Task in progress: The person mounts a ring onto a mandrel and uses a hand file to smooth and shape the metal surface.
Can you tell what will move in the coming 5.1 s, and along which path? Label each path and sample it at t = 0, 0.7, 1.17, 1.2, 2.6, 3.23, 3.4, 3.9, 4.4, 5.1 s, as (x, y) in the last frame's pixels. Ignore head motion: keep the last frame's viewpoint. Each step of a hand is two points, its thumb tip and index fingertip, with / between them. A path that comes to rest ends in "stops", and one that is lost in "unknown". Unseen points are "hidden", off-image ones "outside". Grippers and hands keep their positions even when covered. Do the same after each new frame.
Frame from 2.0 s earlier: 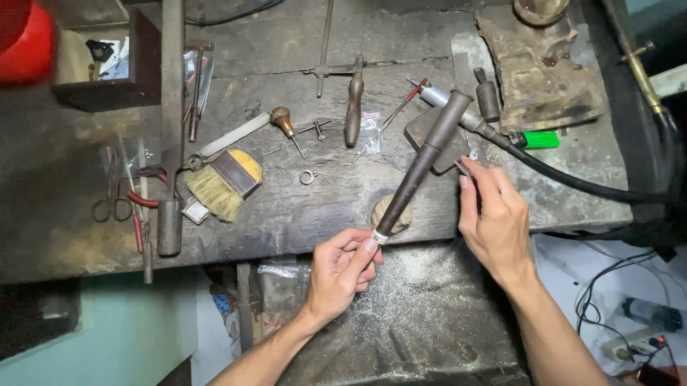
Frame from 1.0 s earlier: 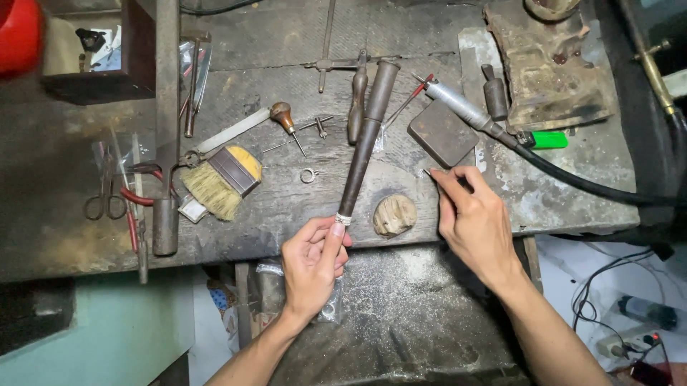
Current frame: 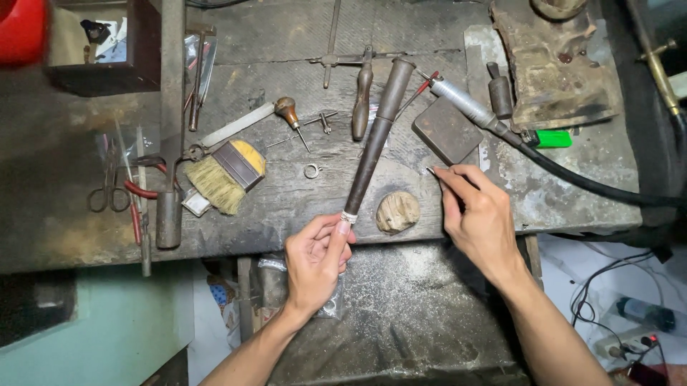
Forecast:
tapered steel ring mandrel: (372, 148) (443, 171) (435, 171) (435, 171) (437, 171) (429, 165) stops
wide patterned silver ring: (349, 217) (397, 236) (393, 229) (393, 229) (391, 227) stops
small thin metal hand file: (442, 180) (468, 246) (432, 244) (432, 244) hidden (456, 193) (449, 182) (439, 208) (440, 179) (444, 202)
left hand: (342, 226)/(351, 219) (397, 251)/(395, 234) (392, 242)/(389, 227) (392, 242)/(389, 227) (387, 235)/(387, 225) stops
right hand: (447, 185)/(434, 177) (468, 240)/(457, 228) (433, 244)/(419, 228) (433, 244)/(419, 228) (391, 273)/(387, 265) (447, 198)/(450, 192) (446, 188)/(438, 174) (450, 211)/(440, 194) (431, 181)/(446, 191) (447, 205)/(436, 192)

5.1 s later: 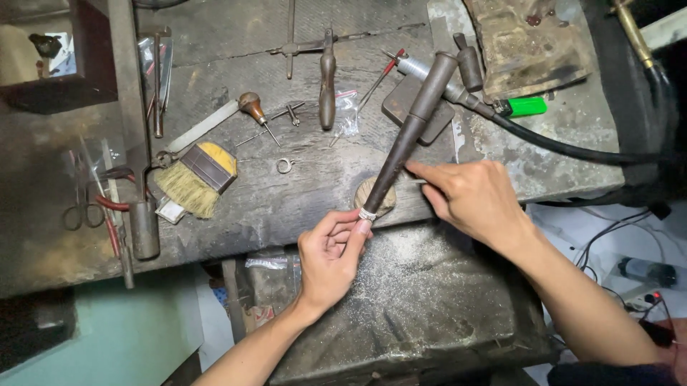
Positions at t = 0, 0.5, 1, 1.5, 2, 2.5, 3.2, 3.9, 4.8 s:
small thin metal hand file: (423, 182) (425, 180) (441, 180) (434, 186) (434, 186) (434, 185) (432, 185) (407, 216) (392, 225)
right hand: (426, 185)/(414, 173) (436, 188)/(419, 168) (447, 185)/(431, 177) (440, 189)/(427, 183) (439, 190)/(427, 186) (440, 188)/(428, 187) (439, 189)/(427, 188) (413, 214)/(399, 216) (395, 223)/(379, 220)

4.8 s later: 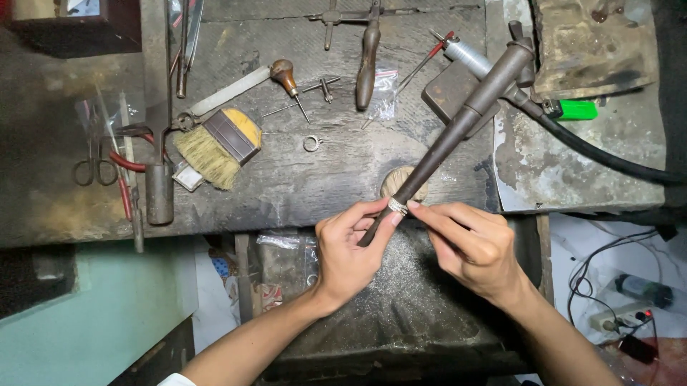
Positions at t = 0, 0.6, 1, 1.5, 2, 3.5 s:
small thin metal hand file: (423, 220) (423, 221) hidden hidden hidden (464, 179)
right hand: (427, 218)/(411, 212) (429, 221)/(409, 214) (424, 227)/(410, 217) (419, 225)/(405, 219) (420, 224)/(408, 219) (473, 189)/(457, 178)

